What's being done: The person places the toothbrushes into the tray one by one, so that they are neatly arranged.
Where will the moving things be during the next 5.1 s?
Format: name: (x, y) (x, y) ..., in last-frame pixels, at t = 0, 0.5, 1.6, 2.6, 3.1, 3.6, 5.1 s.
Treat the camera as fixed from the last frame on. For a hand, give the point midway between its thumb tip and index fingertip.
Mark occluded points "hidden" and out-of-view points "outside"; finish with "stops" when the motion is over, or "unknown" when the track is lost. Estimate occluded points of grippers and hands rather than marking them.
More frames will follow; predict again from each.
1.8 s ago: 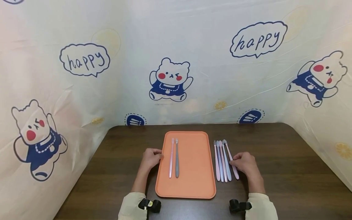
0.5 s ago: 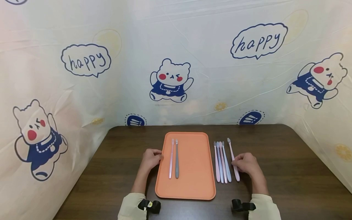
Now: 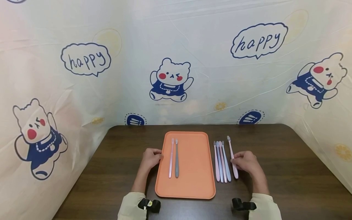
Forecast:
pale lilac toothbrush: (233, 157) (228, 155) (216, 152) (209, 152) (205, 152) (202, 154) (194, 156)
right hand: (228, 161) (224, 158) (211, 156) (204, 156) (201, 156) (196, 157) (189, 159)

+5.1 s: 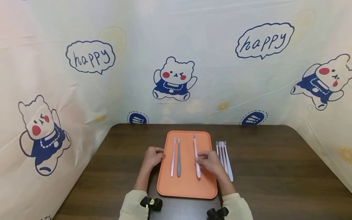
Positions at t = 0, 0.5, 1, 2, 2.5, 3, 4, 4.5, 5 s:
pale lilac toothbrush: (196, 156) (192, 157) (188, 156) (186, 157) stops
right hand: (191, 159) (187, 160) (183, 158) (179, 159) (179, 159) (179, 159) (182, 158) (185, 157) (188, 156)

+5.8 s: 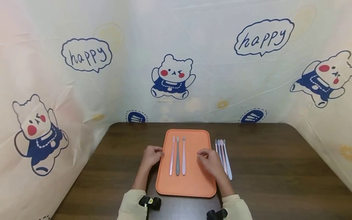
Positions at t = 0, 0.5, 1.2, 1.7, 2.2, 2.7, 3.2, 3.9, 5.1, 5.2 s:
right hand: (193, 155) (204, 151) (218, 151) (222, 154) (223, 159) (225, 160) (226, 163) (225, 164) (225, 160) (224, 160)

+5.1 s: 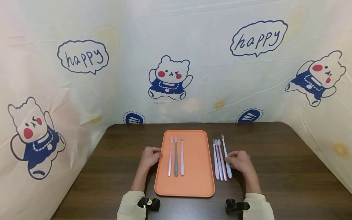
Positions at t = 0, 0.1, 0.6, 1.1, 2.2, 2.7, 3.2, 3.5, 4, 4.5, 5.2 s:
light blue toothbrush: (226, 156) (226, 155) (221, 154) (215, 152) (210, 153) (207, 152) (205, 153) (204, 153) (201, 153) (199, 154) (196, 156)
right hand: (222, 159) (222, 159) (216, 157) (210, 155) (206, 156) (203, 155) (201, 155) (200, 155) (197, 154) (195, 155) (191, 158)

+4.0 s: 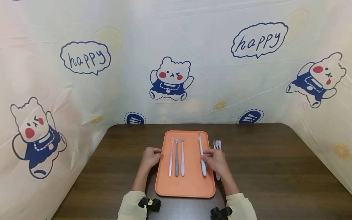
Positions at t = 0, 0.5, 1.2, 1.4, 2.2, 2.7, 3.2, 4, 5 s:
light blue toothbrush: (202, 154) (200, 155) (197, 157) (195, 158) (192, 158) (190, 158) stops
right hand: (198, 155) (196, 156) (192, 159) (190, 159) (187, 158) (185, 158) (184, 159) (184, 160) (189, 155)

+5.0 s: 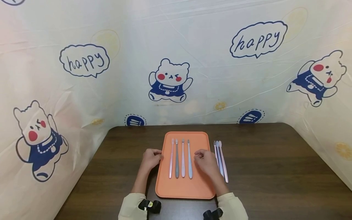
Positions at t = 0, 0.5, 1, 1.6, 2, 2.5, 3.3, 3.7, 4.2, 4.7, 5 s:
right hand: (190, 156) (196, 156) (201, 154) (210, 154) (216, 154) (222, 156) (222, 160) (222, 162) stops

